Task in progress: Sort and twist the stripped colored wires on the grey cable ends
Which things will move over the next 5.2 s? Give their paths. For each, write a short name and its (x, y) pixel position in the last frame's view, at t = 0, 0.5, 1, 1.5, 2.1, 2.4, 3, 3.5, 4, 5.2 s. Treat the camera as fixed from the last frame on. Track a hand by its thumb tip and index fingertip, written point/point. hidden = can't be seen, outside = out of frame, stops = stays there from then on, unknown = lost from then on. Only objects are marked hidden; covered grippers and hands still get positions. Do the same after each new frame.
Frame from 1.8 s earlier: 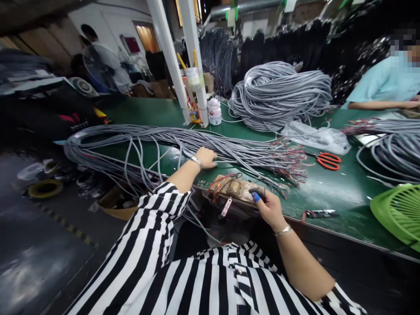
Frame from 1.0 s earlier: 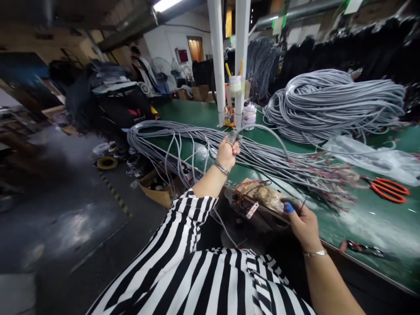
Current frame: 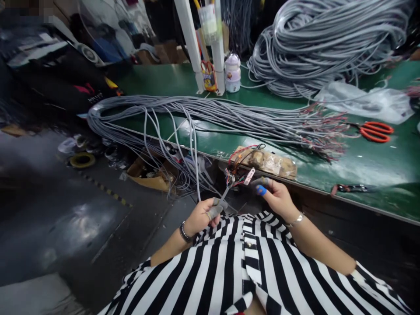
grey cable with stripped colored wires: (222, 199) (230, 201) (232, 194) (233, 201) (241, 211) (240, 206) (239, 206) (233, 206) (236, 190) (242, 190)
thin black test lead: (265, 179) (266, 184) (276, 189) (260, 187) (258, 184) (260, 183) (259, 183) (259, 182) (265, 184) hidden
left hand: (223, 207)/(225, 209) (232, 210)/(231, 208) (236, 195)/(234, 197) (237, 201)/(234, 211) (244, 214)/(246, 213) (240, 207)/(244, 199) (238, 214)/(241, 216) (234, 207)/(235, 204) (237, 192)/(237, 189) (244, 192)/(245, 191)
right hand: (257, 186)/(252, 186) (251, 189)/(250, 190) (265, 187)/(258, 193) (244, 198)/(246, 192) (248, 194)/(250, 192) (248, 189)/(251, 188) (247, 189)/(249, 188) (247, 186)/(251, 190) (257, 183)/(254, 194) (255, 168)/(252, 179)

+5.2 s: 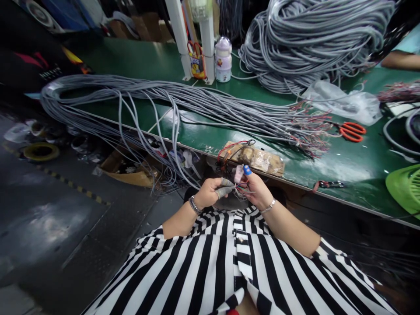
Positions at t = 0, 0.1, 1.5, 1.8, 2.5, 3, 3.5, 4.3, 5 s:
grey cable with stripped colored wires: (231, 188) (231, 190) (231, 188) (231, 188) (216, 203) (223, 199) (222, 198) (194, 194) (207, 198)
thin black test lead: hidden hidden hidden hidden (249, 181) (251, 183) (245, 188) (219, 178) (222, 176)
left hand: (234, 190)/(234, 189) (232, 192)/(233, 191) (232, 189)/(233, 187) (231, 192)/(233, 190) (214, 202)/(219, 198) (219, 202)/(224, 196) (217, 199)/(219, 194) (195, 199)/(198, 200) (204, 203)/(204, 200)
right hand: (245, 166)/(241, 177) (247, 166)/(242, 177) (246, 165)/(237, 177) (247, 166)/(237, 178) (240, 184)/(238, 193) (242, 191)/(238, 193) (234, 202)/(235, 202) (204, 195)/(201, 178) (210, 185)/(214, 188)

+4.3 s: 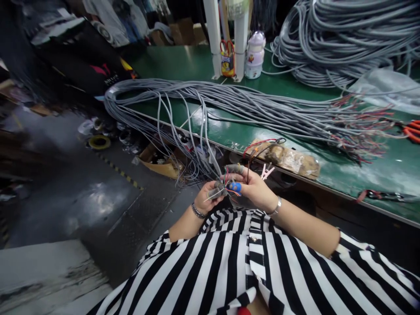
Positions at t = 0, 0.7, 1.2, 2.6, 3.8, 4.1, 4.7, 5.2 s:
grey cable with stripped colored wires: (221, 186) (231, 191) (230, 194) (218, 189) (254, 178) (256, 181) (252, 192) (242, 198)
left hand: (221, 191)/(222, 192) (229, 195)/(229, 193) (228, 196)/(227, 195) (216, 191)/(219, 189) (254, 180)/(254, 178) (257, 183)/(256, 181) (252, 193)/(251, 193) (242, 198)/(243, 198)
right hand: (232, 187)/(229, 171) (236, 179)/(239, 183) (243, 187)/(244, 186) (238, 186)/(243, 186) (276, 165)/(266, 175) (273, 164)/(268, 174) (280, 168)/(270, 180) (278, 167)/(268, 181)

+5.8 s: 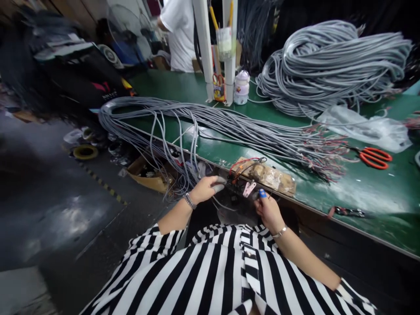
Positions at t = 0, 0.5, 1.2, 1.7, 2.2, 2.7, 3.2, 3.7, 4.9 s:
grey cable with stripped colored wires: hidden (241, 144) (274, 168) (210, 198) (207, 199) (219, 206) (202, 195) (206, 200) (207, 203)
thin black test lead: (268, 195) (271, 199) (258, 202) (250, 204) (234, 189) (237, 192) (234, 191) (238, 189) (233, 194)
left hand: (223, 187)/(226, 184) (244, 149)/(242, 143) (276, 173)/(271, 173) (213, 203)/(216, 213) (210, 206)/(213, 215) (223, 214)/(220, 214) (204, 197)/(209, 202) (207, 202)/(211, 208) (207, 205)/(211, 208)
right hand: (259, 190)/(260, 200) (261, 195)/(257, 202) (247, 202)/(249, 210) (238, 207)/(239, 213) (219, 199)/(219, 191) (221, 204)/(224, 200) (220, 198)/(224, 198) (225, 191)/(227, 191) (220, 198)/(224, 203)

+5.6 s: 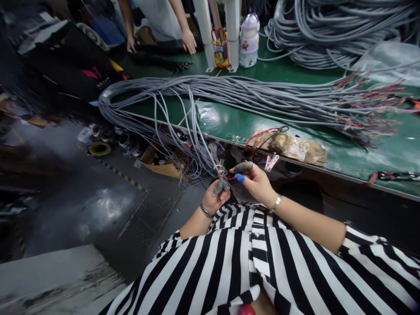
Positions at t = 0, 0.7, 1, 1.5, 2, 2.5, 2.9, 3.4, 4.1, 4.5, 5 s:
grey cable with stripped colored wires: (220, 180) (223, 179) (230, 178) (220, 178) (227, 185) (240, 192) (241, 191) (249, 192) (238, 185) (220, 176) (231, 178)
thin black test lead: (251, 161) (255, 172) (256, 173) (257, 168) (253, 170) (257, 170) (267, 172) (273, 177) (265, 173) (249, 172) (251, 172)
left hand: (221, 183)/(226, 189) (225, 181)/(228, 183) (233, 177)/(232, 178) (219, 179)/(223, 185) (229, 188)/(231, 190) (243, 197)/(237, 200) (242, 195)/(244, 195) (249, 193)/(248, 195) (238, 184)/(239, 184) (222, 169)/(224, 177) (234, 176)/(231, 174)
right hand: (235, 176)/(237, 171) (236, 181)/(239, 175) (237, 183)/(240, 177) (241, 178)/(241, 172) (239, 184)/(237, 176) (243, 186)/(245, 180) (255, 173)/(257, 175) (259, 194)/(263, 188) (249, 181)/(254, 180) (236, 187)/(237, 180) (235, 179)/(241, 178)

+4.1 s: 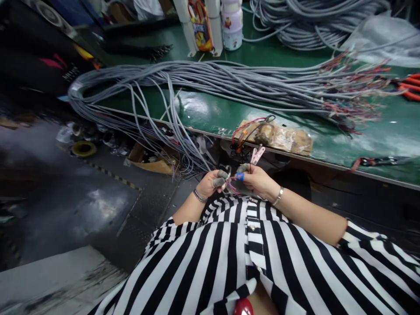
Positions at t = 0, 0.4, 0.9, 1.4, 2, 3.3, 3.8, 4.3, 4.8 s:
grey cable with stripped colored wires: (224, 180) (206, 173) (217, 174) (199, 168) (203, 172) (203, 176) (207, 179) stops
thin black test lead: (251, 167) (235, 167) (237, 166) hidden hidden (226, 165) (226, 168) (228, 165) (228, 163)
left hand: (225, 179)/(226, 179) (207, 165)/(211, 172) (221, 172)/(218, 169) (200, 166)/(198, 179) (204, 165)/(207, 178) (199, 167)/(204, 181) (210, 175)/(208, 177) stops
right hand: (235, 176)/(241, 174) (221, 183)/(223, 175) (221, 175)/(227, 173) (217, 184)/(224, 188) (212, 176)/(219, 183) (212, 178)/(220, 178) (209, 185)/(218, 179) (217, 182)/(222, 177) (223, 177)/(222, 172)

